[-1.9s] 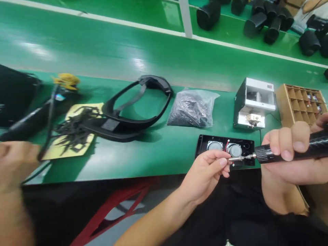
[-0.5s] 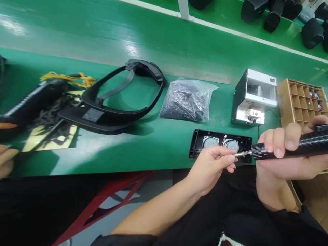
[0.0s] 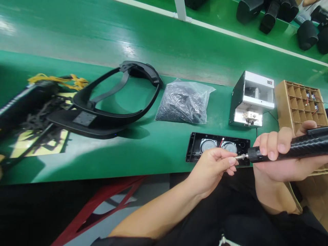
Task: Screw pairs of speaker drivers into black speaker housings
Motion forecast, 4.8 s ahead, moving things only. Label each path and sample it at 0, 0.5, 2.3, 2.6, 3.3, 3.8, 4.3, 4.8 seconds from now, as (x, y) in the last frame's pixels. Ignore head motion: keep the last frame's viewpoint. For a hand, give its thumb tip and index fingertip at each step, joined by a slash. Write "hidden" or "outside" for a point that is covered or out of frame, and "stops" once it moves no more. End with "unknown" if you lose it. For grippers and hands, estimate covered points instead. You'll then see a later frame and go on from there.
black electric screwdriver: (288, 150) (288, 155) (269, 157) (257, 137) (244, 128) (241, 128) (245, 130) (274, 130)
left hand: (242, 161)/(236, 159) (231, 154)/(230, 145) (222, 157)/(231, 153) (232, 185)/(238, 183) (227, 162)/(234, 162) (227, 162)/(230, 159) stops
right hand: outside/(311, 125) outside outside (292, 147)/(285, 112) (285, 134)/(245, 111) (277, 137)/(239, 110) (265, 147)/(231, 124) outside/(292, 98)

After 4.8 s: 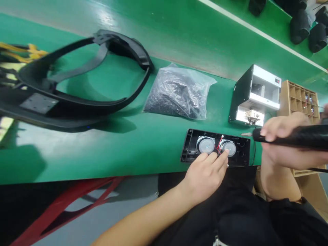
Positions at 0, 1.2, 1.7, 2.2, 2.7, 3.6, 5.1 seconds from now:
black electric screwdriver: (292, 137) (307, 108) (286, 161) (257, 149) (252, 152) (253, 152) (255, 140)
left hand: (227, 162)/(226, 159) (227, 158)/(229, 156) (217, 146)/(217, 150) (217, 145)/(216, 152) (217, 145)/(215, 153) (219, 145)/(216, 152) (219, 145)/(219, 147)
right hand: outside/(320, 104) outside/(303, 82) outside/(326, 138) (301, 183)/(262, 128) (295, 174)/(255, 136) (303, 182)/(262, 131) (300, 154)/(248, 119)

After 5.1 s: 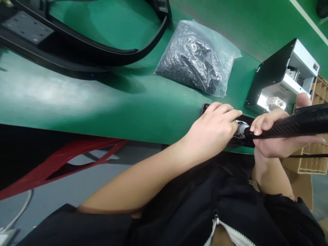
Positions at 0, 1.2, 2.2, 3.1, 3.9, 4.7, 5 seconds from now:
black electric screwdriver: (288, 126) hidden (282, 137) hidden outside outside outside
black speaker housing with two drivers: (233, 126) (234, 129) (233, 128) (235, 127) (239, 133) stops
left hand: (234, 127)/(232, 130) (234, 142)/(237, 139) (228, 144)/(231, 129) (227, 145)/(236, 126) (222, 131)/(229, 121) stops

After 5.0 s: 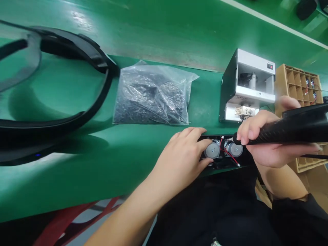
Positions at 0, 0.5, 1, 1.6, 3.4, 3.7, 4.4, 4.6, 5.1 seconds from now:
black electric screwdriver: (284, 131) (264, 128) (258, 130) (255, 131) (305, 91) (305, 93) (304, 93) (309, 92) (282, 178)
right hand: outside/(287, 102) (315, 149)/(257, 106) (299, 147)/(256, 107) (300, 163)/(247, 112) outside/(311, 67) outside/(315, 58) outside/(303, 63) outside/(321, 53) outside/(326, 144)

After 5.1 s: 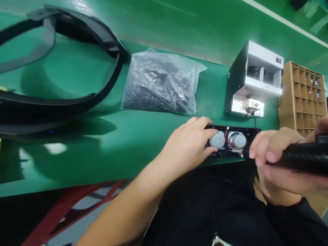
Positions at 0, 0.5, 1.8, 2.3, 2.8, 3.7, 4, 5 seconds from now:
black electric screwdriver: (290, 156) (267, 150) (261, 176) (276, 191) (322, 78) (292, 108) (261, 110) (249, 112)
left hand: (210, 147)/(215, 135) (212, 147)/(215, 136) (212, 148)/(215, 137) (211, 147)/(216, 137) (213, 156)/(216, 126) (220, 158)/(209, 115) (222, 163)/(210, 117) (223, 165)/(210, 118)
right hand: outside outside/(278, 124) (245, 176)/(251, 161) (270, 210)/(251, 155) outside/(326, 43) unknown

